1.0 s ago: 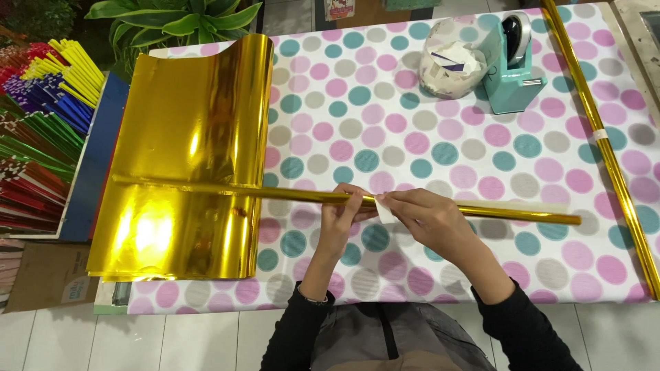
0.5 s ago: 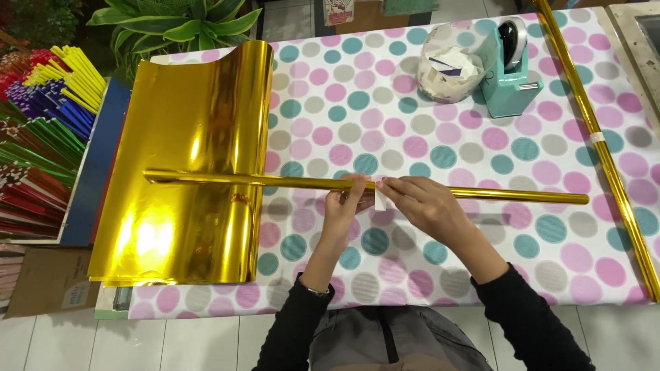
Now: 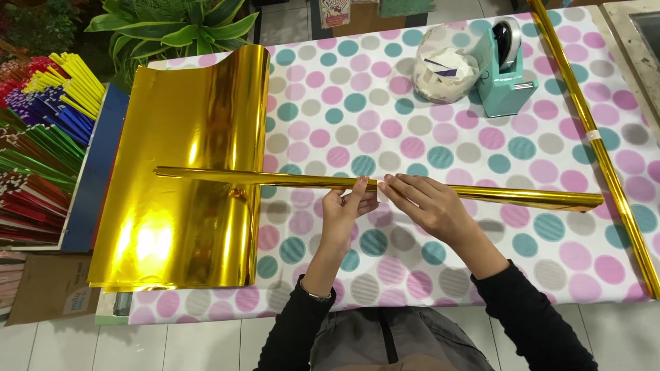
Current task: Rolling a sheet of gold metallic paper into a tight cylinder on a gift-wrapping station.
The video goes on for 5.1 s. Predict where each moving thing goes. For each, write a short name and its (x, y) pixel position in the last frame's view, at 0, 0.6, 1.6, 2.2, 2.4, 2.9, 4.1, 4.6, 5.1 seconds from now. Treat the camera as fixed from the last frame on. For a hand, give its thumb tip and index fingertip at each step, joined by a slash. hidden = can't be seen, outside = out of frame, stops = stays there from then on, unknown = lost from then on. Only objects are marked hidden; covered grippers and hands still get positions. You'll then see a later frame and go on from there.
rolled gold paper tube: (377, 185) (364, 184) (363, 194) (364, 206) (366, 206) (363, 203) (372, 218) (375, 231) (381, 234)
small white paper strip: (381, 190) (379, 186) (384, 196) (392, 206) (392, 207) (390, 204) (398, 204) (397, 213) (405, 216)
left hand: (363, 179)/(363, 182) (363, 180)/(361, 176) (382, 199)/(381, 187) (388, 211)/(388, 206) (388, 212)/(387, 206) (385, 209)/(385, 202) (395, 211)/(392, 209) (397, 223)/(398, 222) (400, 224)/(402, 224)
right hand: (394, 193)/(382, 189) (387, 194)/(378, 187) (396, 203)/(386, 199) (519, 78)/(514, 88) (515, 76)/(524, 83) (532, 94)/(530, 95) (412, 209)/(411, 187) (406, 220)/(423, 196) (412, 223)/(432, 204)

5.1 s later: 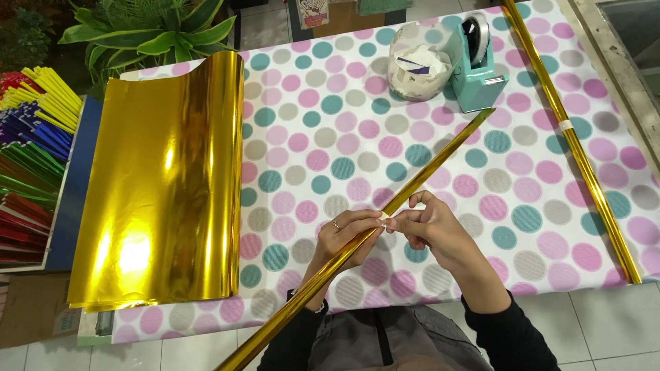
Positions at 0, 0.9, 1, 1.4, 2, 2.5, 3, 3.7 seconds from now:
rolled gold paper tube: (361, 238) (352, 235) (340, 234) (329, 217) (600, 138) (571, 141) (580, 136) hidden
small white paper strip: (384, 218) (380, 216) (378, 214) (372, 211) (597, 122) (567, 128) (577, 122) hidden
left hand: (378, 227)/(379, 227) (375, 220)/(367, 223) (365, 213)/(360, 219) (353, 195)/(349, 214) (341, 205)/(360, 225) (338, 210)/(355, 230) (334, 212)/(349, 231) (149, 254)/(105, 267)
right hand: (392, 225)/(411, 204) (382, 220)/(409, 207) (380, 219)/(407, 209) (391, 210)/(405, 203) (590, 165)/(609, 158) (558, 166)/(590, 158) (573, 159)/(596, 145) (341, 232)/(341, 215)

